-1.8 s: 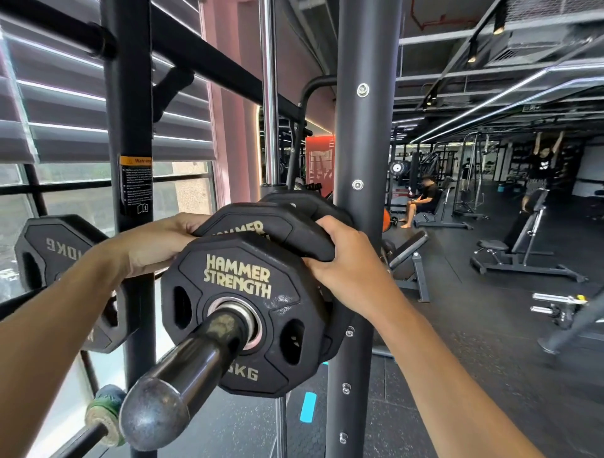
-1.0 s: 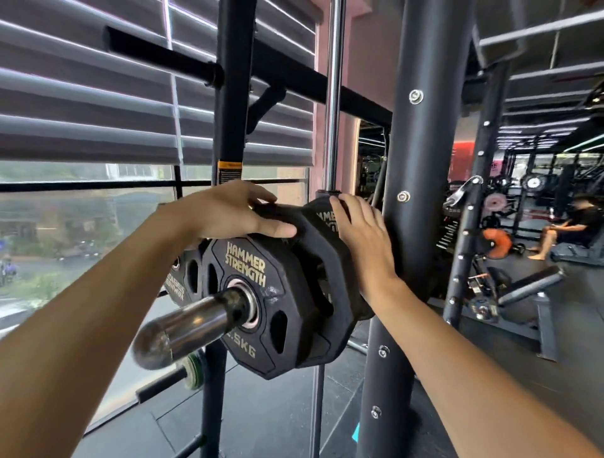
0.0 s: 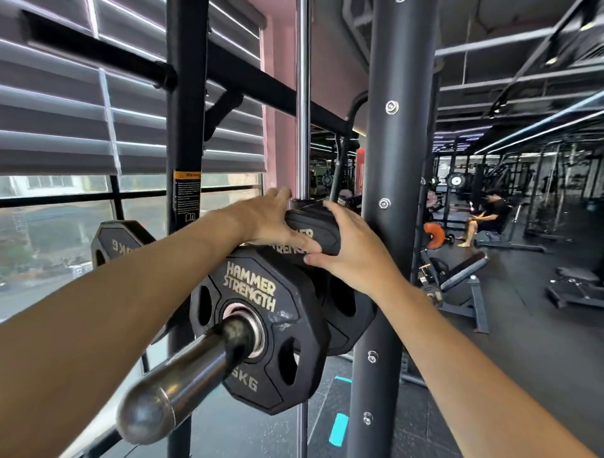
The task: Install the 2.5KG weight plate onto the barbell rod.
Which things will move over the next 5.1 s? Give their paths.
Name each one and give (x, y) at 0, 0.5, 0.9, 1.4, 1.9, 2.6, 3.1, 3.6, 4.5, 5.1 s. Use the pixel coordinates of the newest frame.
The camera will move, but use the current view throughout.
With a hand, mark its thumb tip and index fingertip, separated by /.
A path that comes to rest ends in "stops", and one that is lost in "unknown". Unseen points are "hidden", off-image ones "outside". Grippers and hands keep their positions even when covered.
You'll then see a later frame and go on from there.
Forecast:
small black 2.5KG weight plate: (255, 328) (255, 328) (255, 328) (255, 328) (255, 328) (264, 314) (303, 286) (313, 282) (313, 278) (300, 269)
larger black Hammer Strength weight plate: (294, 281) (303, 278) (308, 277) (311, 276) stops
left hand: (317, 252)/(297, 204) (301, 242)/(302, 209) (293, 244)/(298, 209) (295, 240)/(302, 205) (281, 232)/(293, 207) (238, 329)/(240, 239) (275, 302)/(276, 222) (282, 296)/(283, 222) (269, 287)/(271, 220) (518, 404)/(462, 298)
right hand: (303, 257)/(322, 200) (314, 255)/(338, 203) (318, 250)/(336, 207) (326, 255)/(350, 215) (331, 251)/(344, 216) (256, 354)/(290, 242) (296, 313)/(327, 236) (309, 305)/(335, 229) (307, 313)/(337, 229) outside

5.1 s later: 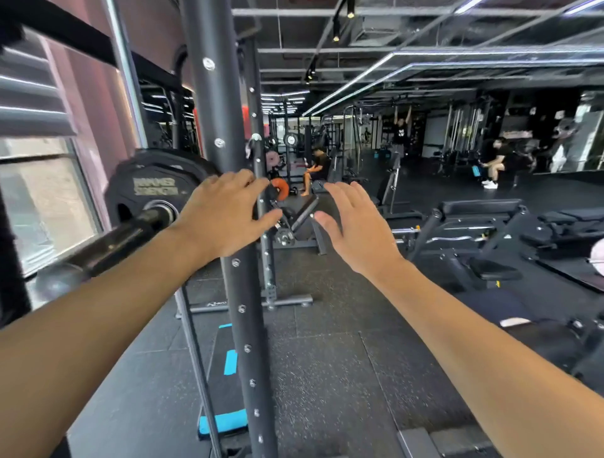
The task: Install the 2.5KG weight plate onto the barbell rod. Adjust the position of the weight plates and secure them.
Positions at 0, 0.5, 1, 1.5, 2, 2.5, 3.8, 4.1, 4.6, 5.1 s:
left hand: (282, 208)/(264, 180) (355, 239)/(330, 221) (348, 239)/(329, 229) (357, 224)/(342, 217) (362, 205)/(348, 201) (338, 199)/(327, 198) (305, 176)/(294, 177) (290, 172)/(280, 172) (276, 158)/(267, 157) (269, 149)/(265, 147)
right hand: (320, 210)/(330, 185) (370, 245)/(379, 227) (350, 236)/(358, 226) (362, 227)/(367, 222) (364, 207)/(366, 203) (342, 199)/(344, 196) (305, 177)/(302, 175) (290, 170)/(285, 169) (273, 159)/(266, 154) (268, 147)/(259, 142)

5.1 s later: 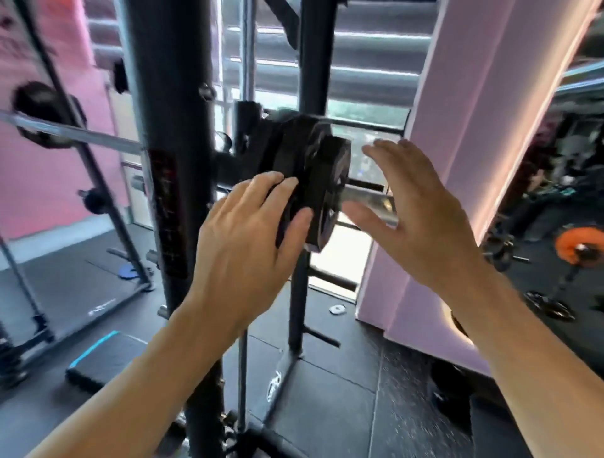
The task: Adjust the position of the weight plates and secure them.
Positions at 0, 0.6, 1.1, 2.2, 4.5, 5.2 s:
larger black Hammer Strength weight plate: (300, 181) (294, 186) (301, 187) (309, 188) (290, 178) (322, 179)
left hand: (289, 205)/(286, 176) (272, 163)/(283, 99) (272, 150)/(266, 105) (305, 172)/(306, 123) (268, 187)/(262, 111) (337, 200)/(339, 136)
right hand: (347, 203)/(364, 148) (311, 163)/(298, 107) (330, 171)/(299, 112) (330, 131)/(317, 113) (291, 110)/(295, 121) (329, 121)/(318, 127)

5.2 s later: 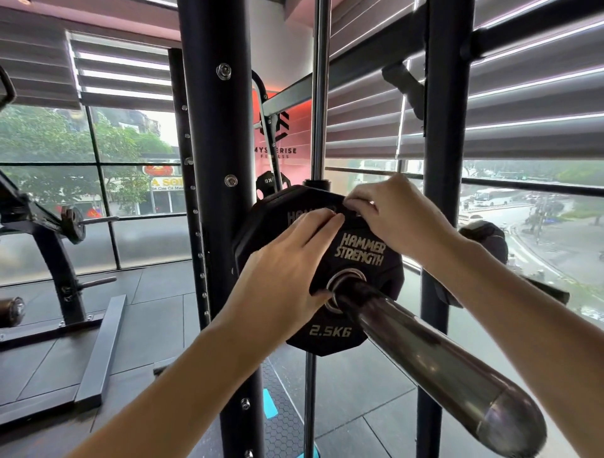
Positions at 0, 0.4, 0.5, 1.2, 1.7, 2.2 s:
small black 2.5KG weight plate: (342, 286) (338, 288) (336, 284) (315, 270) stops
left hand: (332, 297)/(336, 219) (329, 304)/(314, 221) (326, 301)/(307, 221) (307, 276)/(289, 211) (310, 236)/(286, 191) (309, 235)/(285, 191)
right hand: (349, 200)/(345, 205) (334, 278)/(334, 190) (327, 277)/(336, 186) (304, 260)/(322, 180) (308, 264)/(319, 188) (307, 262)/(320, 188)

